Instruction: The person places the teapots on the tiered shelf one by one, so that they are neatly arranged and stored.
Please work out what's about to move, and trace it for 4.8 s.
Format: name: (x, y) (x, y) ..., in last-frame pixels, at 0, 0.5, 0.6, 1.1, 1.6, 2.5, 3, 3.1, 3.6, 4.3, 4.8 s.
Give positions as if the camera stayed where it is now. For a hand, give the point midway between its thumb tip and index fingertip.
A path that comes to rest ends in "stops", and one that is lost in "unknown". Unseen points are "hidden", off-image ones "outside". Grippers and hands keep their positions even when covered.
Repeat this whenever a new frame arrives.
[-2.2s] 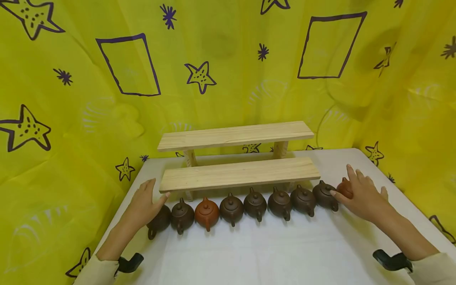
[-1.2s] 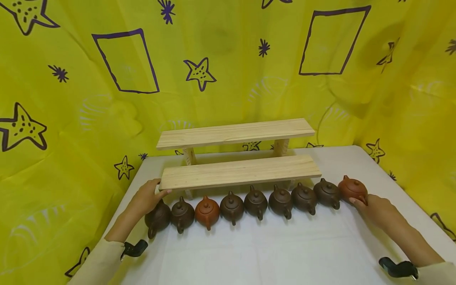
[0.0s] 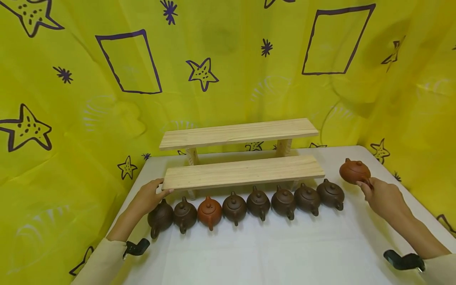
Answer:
red clay teapot: (355, 173) (338, 131) (333, 125) (305, 122) stops
dark brown clay teapot: (330, 195) (330, 195) (330, 195) (330, 195) (330, 195) (330, 195) (330, 195) (330, 194) (330, 194) (337, 183) (340, 168)
right hand: (369, 189) (351, 147) (345, 141) (315, 133) (312, 133) (336, 164) (342, 207) (341, 208) (341, 208) (347, 199) (350, 186)

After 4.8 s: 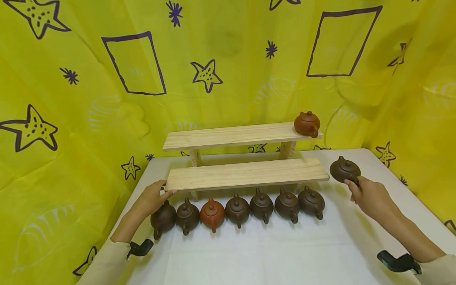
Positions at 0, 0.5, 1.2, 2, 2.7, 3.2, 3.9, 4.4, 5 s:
dark brown clay teapot: (345, 171) (331, 169) (298, 148) (282, 124) stops
right hand: (355, 189) (341, 188) (307, 163) (290, 134) (289, 135) (291, 139) (303, 181) (318, 212) (320, 218)

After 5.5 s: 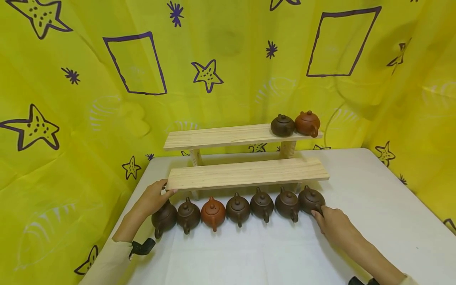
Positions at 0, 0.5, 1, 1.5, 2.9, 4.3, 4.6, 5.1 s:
dark brown clay teapot: (311, 201) (316, 196) (297, 174) (268, 143) (258, 127) stops
right hand: (321, 218) (326, 213) (308, 192) (278, 157) (265, 137) (297, 216) stops

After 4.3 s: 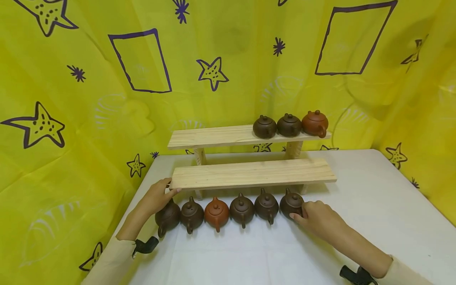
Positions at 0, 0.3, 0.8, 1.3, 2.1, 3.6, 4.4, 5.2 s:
dark brown clay teapot: (291, 205) (292, 205) (292, 205) (294, 205) (272, 171) (241, 127) stops
right hand: (303, 219) (303, 222) (301, 222) (306, 221) (284, 186) (245, 138) (255, 152) (276, 226)

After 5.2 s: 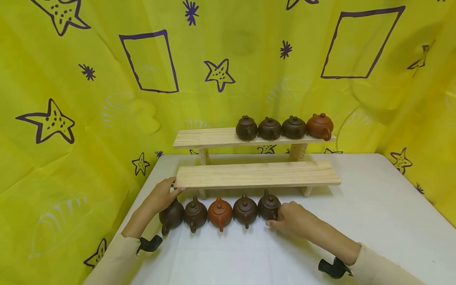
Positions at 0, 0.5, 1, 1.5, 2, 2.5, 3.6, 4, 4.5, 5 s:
dark brown clay teapot: (269, 207) (270, 207) (271, 207) (269, 202) (253, 175) (230, 145) (223, 130) stops
right hand: (280, 227) (281, 224) (283, 225) (282, 220) (266, 192) (239, 161) (226, 140) (226, 139) (228, 147) (246, 214)

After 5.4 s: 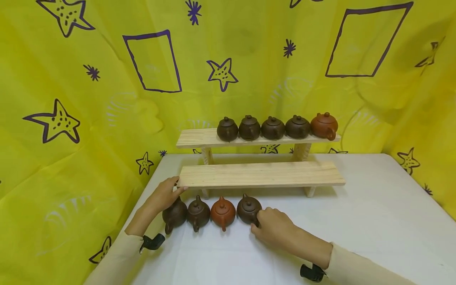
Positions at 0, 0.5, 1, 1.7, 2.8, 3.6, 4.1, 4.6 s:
dark brown clay teapot: (249, 210) (250, 210) (261, 206) (318, 171) (331, 168) stops
right hand: (261, 230) (263, 224) (276, 222) (329, 191) (341, 184) (273, 219) (229, 237) (239, 231)

